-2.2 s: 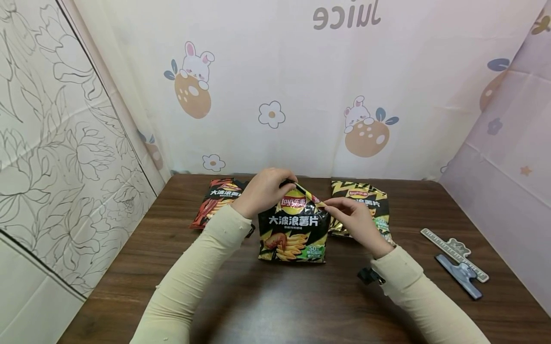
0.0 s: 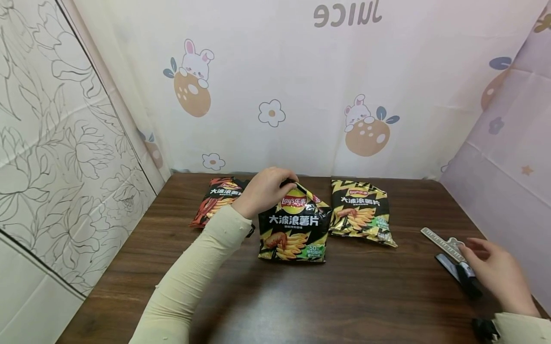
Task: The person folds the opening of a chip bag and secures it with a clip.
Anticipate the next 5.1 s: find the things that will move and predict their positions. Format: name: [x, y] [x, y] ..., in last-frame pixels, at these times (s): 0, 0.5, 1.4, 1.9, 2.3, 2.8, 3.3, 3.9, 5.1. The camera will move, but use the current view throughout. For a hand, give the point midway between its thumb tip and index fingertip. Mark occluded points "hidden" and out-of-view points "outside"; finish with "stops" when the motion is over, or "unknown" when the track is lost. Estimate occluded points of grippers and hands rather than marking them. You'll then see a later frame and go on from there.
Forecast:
black bag clip: [460, 274] [460, 274] [458, 274] [458, 274] [457, 273] [455, 273] [452, 269] [433, 248] [367, 207]
right hand: [477, 243] [480, 254] [473, 268] [474, 271] [475, 270] [473, 264] [469, 258] [448, 239] [384, 200]

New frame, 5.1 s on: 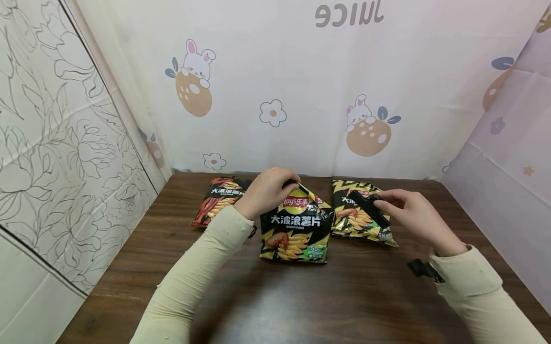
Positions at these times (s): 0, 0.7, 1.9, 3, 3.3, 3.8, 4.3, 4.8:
black bag clip: [368, 207] [340, 196] [325, 194] [318, 193] stops
right hand: [385, 201] [355, 189] [339, 192] [334, 190] stops

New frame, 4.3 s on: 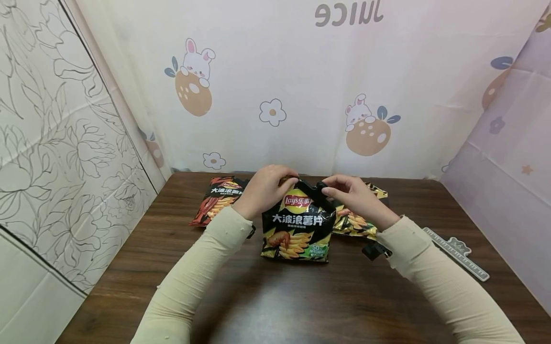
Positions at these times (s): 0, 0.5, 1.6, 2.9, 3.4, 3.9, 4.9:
black and yellow chip bag: [297, 223] [298, 222] [298, 220] [297, 213] stops
black bag clip: [315, 195] [316, 194] [316, 192] [317, 187] [315, 186] [314, 184] [310, 184]
left hand: [307, 180] [290, 173] [280, 200] [285, 213] stops
right hand: [330, 188] [332, 187] [331, 185] [332, 177] [336, 183] [335, 200] [331, 209]

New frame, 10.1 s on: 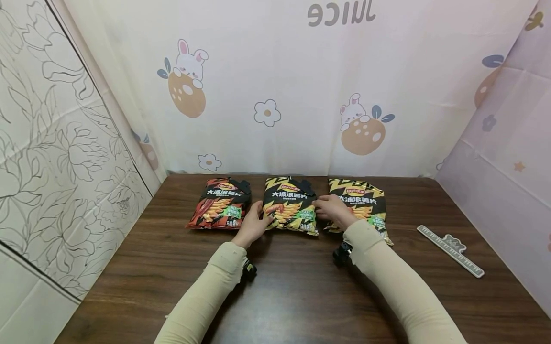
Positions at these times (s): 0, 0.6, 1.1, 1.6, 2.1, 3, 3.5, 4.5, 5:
left hand: [275, 208] [283, 201] [299, 207] [320, 215] [338, 219] [348, 219] [350, 217] [352, 221] [353, 221]
right hand: [326, 199] [343, 192] [380, 189] [396, 200] [397, 202] stops

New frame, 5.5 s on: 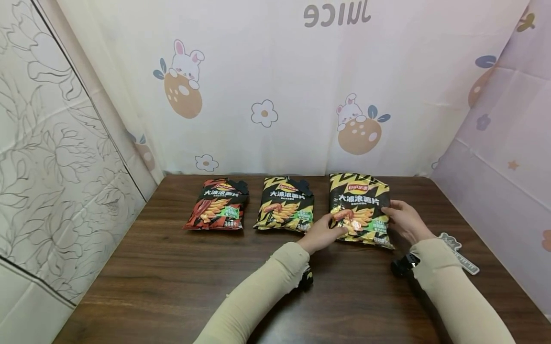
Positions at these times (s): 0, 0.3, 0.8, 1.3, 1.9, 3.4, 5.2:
black and yellow chip bag: [360, 209] [361, 208] [360, 210] [361, 211] [360, 214] [339, 223] [305, 219]
left hand: [351, 221] [351, 221] [345, 216] [343, 215] [341, 216] [327, 218] [292, 214]
right hand: [395, 203] [393, 204] [394, 206] [394, 205] [392, 207] [373, 215] [336, 213]

